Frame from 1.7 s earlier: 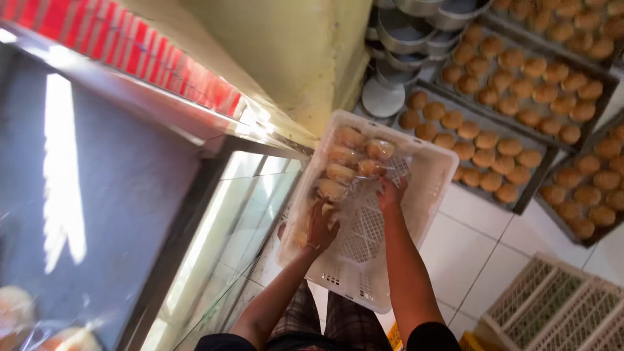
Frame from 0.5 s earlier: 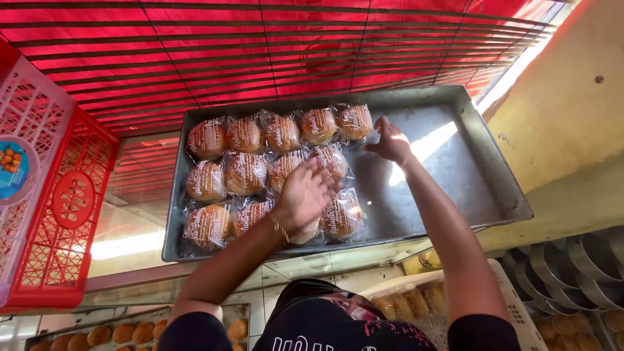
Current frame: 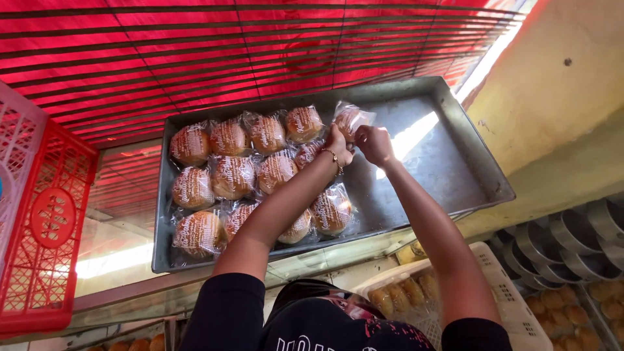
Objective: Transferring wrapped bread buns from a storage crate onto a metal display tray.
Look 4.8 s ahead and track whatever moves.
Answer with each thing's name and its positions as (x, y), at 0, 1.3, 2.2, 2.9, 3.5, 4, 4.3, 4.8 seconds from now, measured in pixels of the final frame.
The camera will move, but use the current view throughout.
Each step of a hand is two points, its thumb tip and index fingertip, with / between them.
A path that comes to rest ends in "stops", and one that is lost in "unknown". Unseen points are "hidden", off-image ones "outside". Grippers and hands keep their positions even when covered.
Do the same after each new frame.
wrapped bread bun: (349, 122) (496, 241) (485, 269) (475, 281) (440, 278) (434, 288) (442, 284) (445, 281)
left hand: (333, 122)/(349, 128) (465, 231)/(469, 222) (456, 250)/(440, 239) (456, 255)/(454, 245) (424, 264)/(425, 264) (420, 275)/(420, 275) (428, 272)/(430, 272) (424, 268)/(431, 261)
right hand: (356, 138)/(357, 137) (537, 257)/(543, 261) (524, 296)/(539, 302) (519, 291)/(529, 297) (460, 296)/(460, 293) (437, 304)/(449, 308) (433, 293)/(443, 298) (432, 292)/(442, 300)

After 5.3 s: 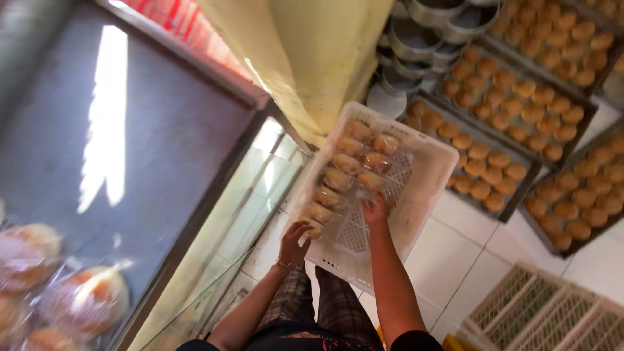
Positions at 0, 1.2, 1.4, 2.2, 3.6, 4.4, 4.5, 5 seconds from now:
wrapped bread bun: (86, 302) (126, 290) (130, 295) (112, 347) (326, 268) (348, 265) (356, 259) (385, 221)
left hand: (310, 237)/(312, 226) outside outside outside (319, 246)/(321, 251) (337, 263)/(340, 254) (344, 253)/(348, 246) (377, 212)/(378, 210)
right hand: (375, 190)/(387, 192) (46, 302)/(85, 269) (74, 315)/(98, 288) outside (359, 265)/(355, 257) (364, 269)/(362, 264) (371, 264)/(370, 259) (397, 228)/(400, 226)

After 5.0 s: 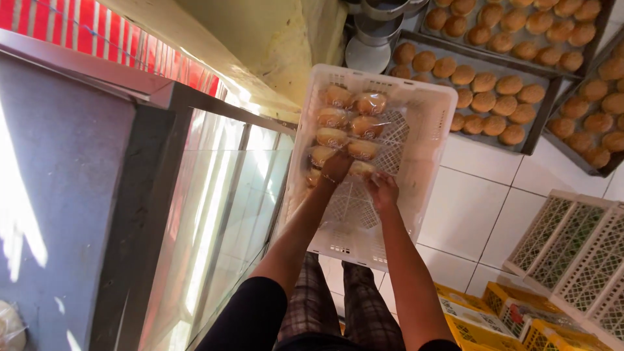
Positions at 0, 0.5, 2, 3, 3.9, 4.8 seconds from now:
wrapped bread bun: (8, 327) (8, 327) (8, 327) outside (280, 305) (361, 207)
left hand: (350, 162)/(351, 159) (333, 168)/(334, 159) outside outside (163, 349)/(210, 314) (336, 203)/(337, 202)
right hand: (377, 175)/(380, 171) (367, 173)/(372, 163) (336, 233)/(377, 212) outside outside (380, 218)/(381, 211)

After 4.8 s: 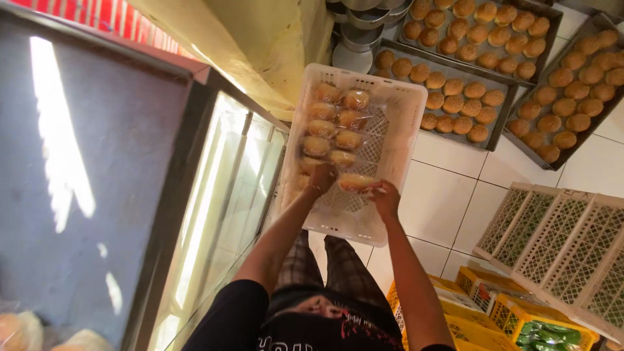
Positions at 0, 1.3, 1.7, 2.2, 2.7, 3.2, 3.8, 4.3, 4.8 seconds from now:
wrapped bread bun: (357, 182) (357, 171) (362, 167) (364, 166) (364, 168) (362, 176) stops
wrapped bread bun: (16, 332) (16, 332) (16, 332) (16, 332) (16, 332) (16, 332) (16, 332) (16, 332) (67, 190)
left hand: (336, 176)/(336, 175) (342, 143)/(338, 141) (340, 141)/(340, 142) (352, 144)/(348, 140) (348, 143)/(338, 134) (300, 189)/(303, 189) (199, 338)/(207, 341) outside (79, 241)/(78, 244)
right hand: (373, 188)/(374, 183) (365, 168)/(380, 157) (368, 161)/(381, 152) (371, 158)/(383, 154) (378, 149)/(380, 153) (379, 155)/(397, 155) (239, 156)/(244, 152) outside (25, 174)/(46, 173)

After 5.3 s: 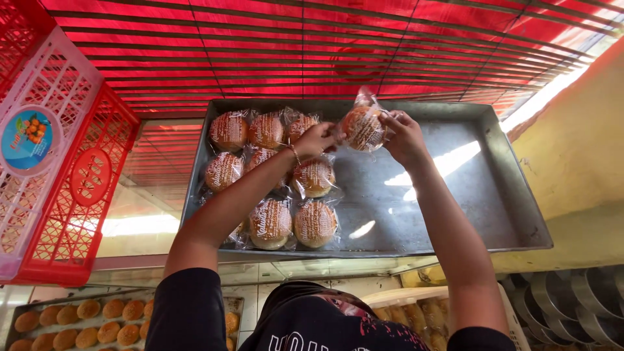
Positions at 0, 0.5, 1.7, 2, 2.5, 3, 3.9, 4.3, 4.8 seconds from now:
wrapped bread bun: (364, 128) (409, 164) (431, 286) (423, 305) (410, 344) outside stops
left hand: (343, 134)/(340, 133) (367, 137)/(374, 138) (415, 268)/(424, 262) (412, 284)/(412, 283) (406, 330)/(404, 318) (398, 336)/(401, 336) (379, 312)/(385, 308) (376, 323)/(384, 309) (269, 298)/(265, 284)
right hand: (386, 117)/(388, 118) (442, 176)/(440, 178) (457, 302)/(453, 295) (448, 318)/(442, 311) outside outside outside (562, 337)/outside (386, 249)/(387, 239)

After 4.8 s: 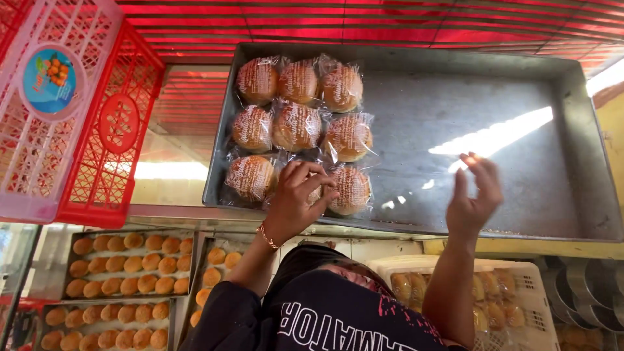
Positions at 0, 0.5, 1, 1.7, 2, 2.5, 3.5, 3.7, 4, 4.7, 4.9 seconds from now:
wrapped bread bun: (349, 190) (341, 198) (354, 185) (421, 216) (436, 275) (426, 283) (441, 335) (428, 338) (403, 336) (385, 326) hidden
left hand: (338, 200)/(334, 187) (332, 212)/(322, 182) (339, 182)/(331, 152) (454, 193)/(455, 194) (475, 268)/(479, 262) (436, 258)/(442, 260) (424, 296)/(433, 292) (413, 313)/(426, 318) (414, 326)/(418, 333) (417, 319)/(420, 320) (421, 331)/(430, 331)
right hand: (460, 166)/(459, 159) (362, 178)/(364, 179) (411, 178)/(401, 180) (486, 247)/(488, 238) (486, 270)/(493, 268) (481, 300)/(483, 300) (456, 338)/(468, 327) (441, 340)/(455, 332) (419, 340)/(429, 324) (401, 328)/(411, 320) (422, 335)/(423, 333)

